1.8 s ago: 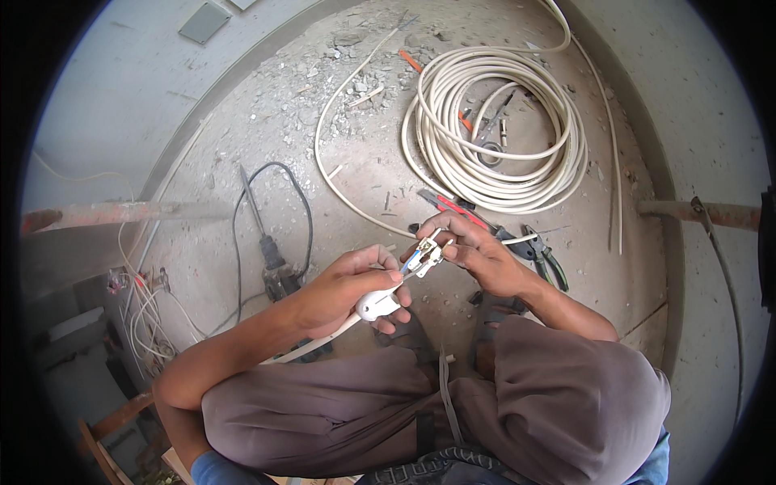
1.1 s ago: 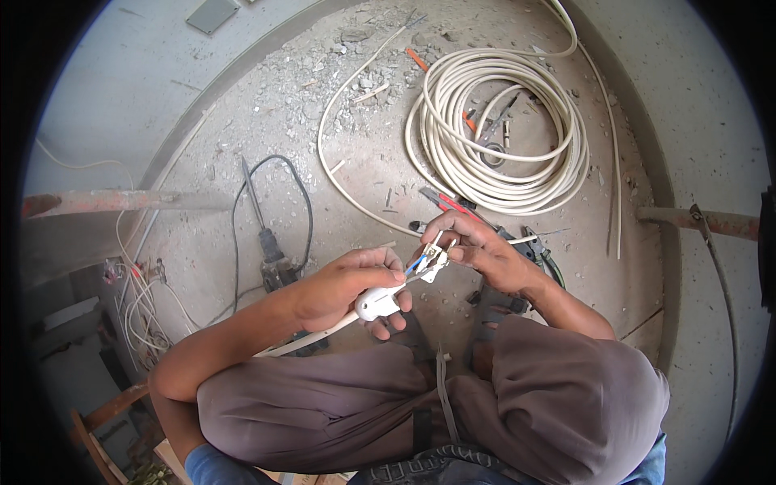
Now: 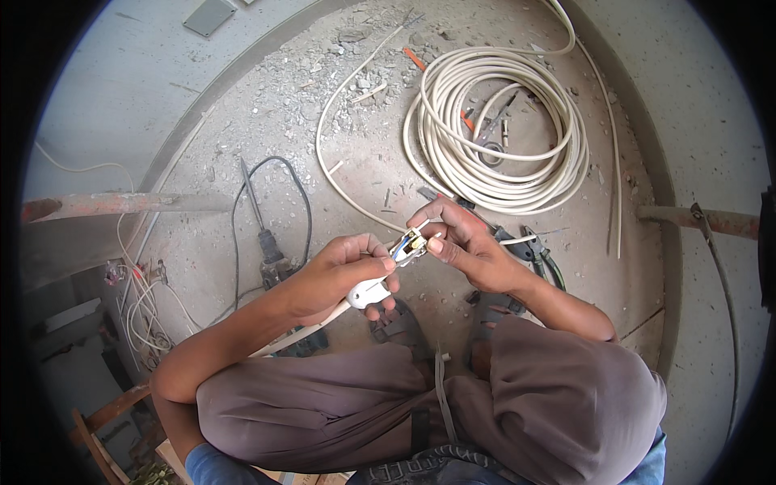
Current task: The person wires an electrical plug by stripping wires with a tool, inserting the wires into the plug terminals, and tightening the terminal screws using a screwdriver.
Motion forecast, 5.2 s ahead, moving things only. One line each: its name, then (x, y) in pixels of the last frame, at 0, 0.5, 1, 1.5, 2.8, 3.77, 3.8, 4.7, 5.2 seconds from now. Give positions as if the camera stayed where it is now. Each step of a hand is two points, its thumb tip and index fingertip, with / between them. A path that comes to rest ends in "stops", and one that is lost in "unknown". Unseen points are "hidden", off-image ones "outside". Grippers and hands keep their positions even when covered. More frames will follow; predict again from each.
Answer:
white electrical plug on white cable: (388, 269) (382, 273) (386, 279) (389, 289) (398, 286) (398, 267) (400, 266) (404, 275) (410, 292)
pliers with green and black handles: (542, 257) (542, 257) (542, 257) (542, 257) (542, 257) (549, 265) (551, 263) (558, 261) (569, 278)
left hand: (389, 262)/(388, 264) (373, 263)/(383, 263) (388, 288)/(396, 287) (395, 283)/(401, 290) (393, 263)/(415, 272) (393, 246)/(412, 252) (393, 247)/(412, 253) (402, 259)/(419, 254) (412, 274)/(427, 272)
right hand: (430, 241)/(411, 226) (423, 254)/(408, 236) (419, 269)/(402, 240) (424, 282)/(401, 263) (428, 284)/(412, 268) (552, 291)/(561, 272) (556, 292)/(564, 274) (557, 282)/(565, 274) (529, 271)/(538, 257)

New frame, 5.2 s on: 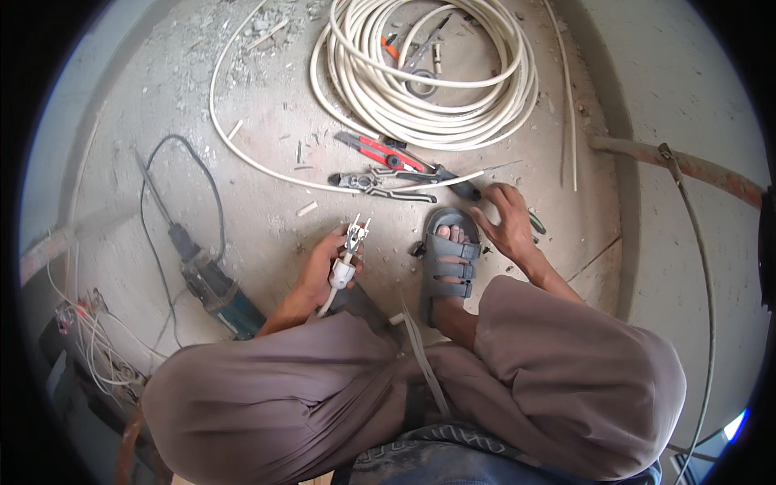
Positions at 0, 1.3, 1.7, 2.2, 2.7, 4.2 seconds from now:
white electrical plug on white cable: (348, 256) (365, 260) (366, 259) stops
black-handled screwdriver: (452, 181) (423, 219) (412, 218) (397, 224) (395, 226) (391, 232)
left hand: (345, 235)/(363, 228) (368, 248)/(375, 253) stops
right hand: (479, 212)/(489, 196) (437, 222)/(436, 207) (425, 220)/(419, 202) (416, 231)/(398, 214) (410, 231)/(381, 210) (423, 237)/(397, 235)

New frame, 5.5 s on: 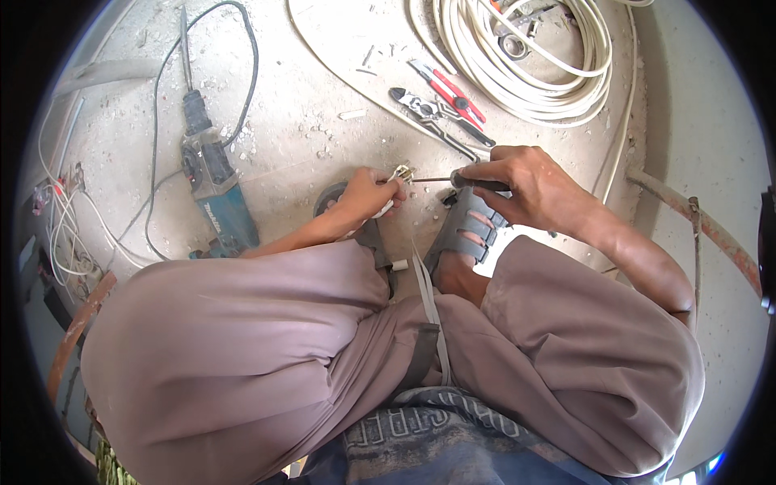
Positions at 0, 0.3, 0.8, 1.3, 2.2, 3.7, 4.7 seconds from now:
right hand: (489, 193)/(470, 176) (485, 191)/(468, 172) (485, 188)/(466, 169) (482, 181)/(461, 156) (486, 194)/(457, 170) (481, 196)/(446, 178) (481, 184)/(472, 175)

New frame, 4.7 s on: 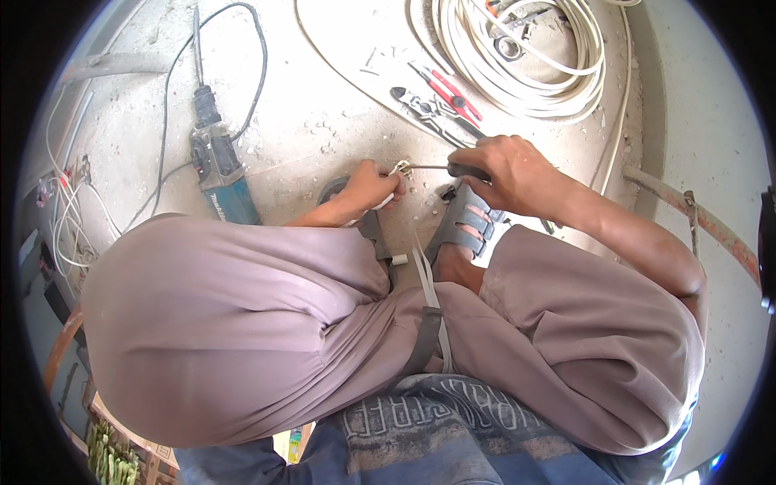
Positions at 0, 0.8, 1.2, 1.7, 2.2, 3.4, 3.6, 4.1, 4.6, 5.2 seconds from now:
black-handled screwdriver: (458, 169) (454, 163) (435, 155) (448, 155) (448, 151) (463, 166) (462, 165) (453, 169) (463, 178) (461, 183)
right hand: (475, 178)/(467, 170) (477, 171)/(458, 152) (468, 165)/(450, 152) (467, 167)/(450, 153) (458, 154)/(442, 141) (477, 177)/(468, 165) (472, 169)/(470, 158) (482, 182)/(464, 168) (473, 190)/(461, 171) (473, 195)/(459, 182)

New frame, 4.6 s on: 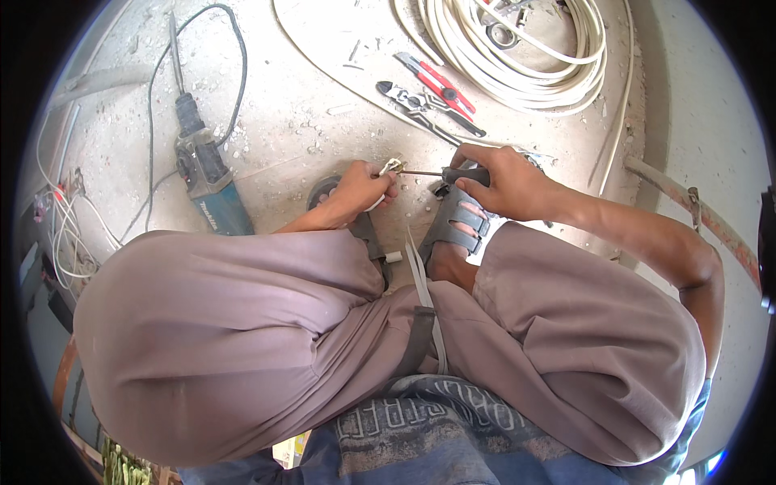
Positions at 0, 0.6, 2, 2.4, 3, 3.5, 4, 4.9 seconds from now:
white electrical plug on white cable: (384, 181) (384, 181) (345, 135) (347, 136) (384, 139) (408, 161) (406, 160) (412, 165)
pliers with green and black handles: (542, 208) (542, 208) (543, 187) (544, 180) (461, 156) (440, 172) (426, 172) (427, 178)
black-handled screwdriver: (455, 176) (452, 181) (554, 127) stops
left hand: (394, 176)/(393, 185) (395, 175)/(392, 186) (336, 100)/(376, 115) (337, 104)/(374, 111) (382, 114)/(398, 128) (405, 143)/(414, 157) (404, 141)/(414, 157) (410, 149)/(417, 166)
right hand: (467, 187)/(454, 167) (466, 193)/(451, 179) (531, 211)/(546, 200) (512, 219)/(511, 217) (464, 199)/(465, 195) (464, 213)/(462, 202) (469, 208)/(464, 193) (466, 210)/(463, 195)

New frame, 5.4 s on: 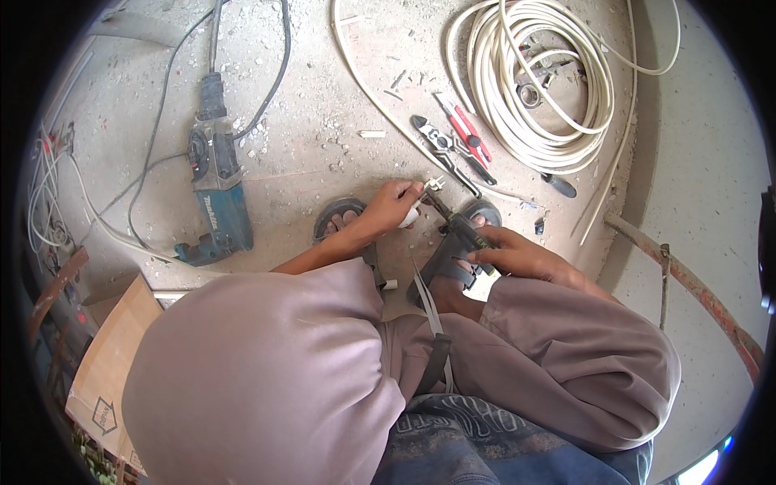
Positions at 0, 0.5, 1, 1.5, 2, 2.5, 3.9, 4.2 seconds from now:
white electrical plug on white cable: (420, 200) (419, 202) (418, 202) (419, 205) (417, 209) (368, 169) (305, 76) (297, 71)
pliers with green and black handles: (457, 224) (457, 227) (456, 223) (458, 228) (455, 228) (522, 233) hidden hidden
left hand: (421, 184)/(423, 200) (424, 186)/(425, 202) (420, 189)/(423, 202) (422, 193)/(425, 204) (420, 192)/(422, 206) (376, 142)/(377, 153) (304, 48)/(314, 55) (286, 46)/(307, 48)
right hand: (471, 256)/(463, 248) (472, 258)/(463, 253) (473, 258)/(467, 247) (471, 258)/(476, 257) (473, 257)/(473, 259) (529, 265)/(530, 242) (430, 69)/(426, 58) (457, 101)/(456, 95)

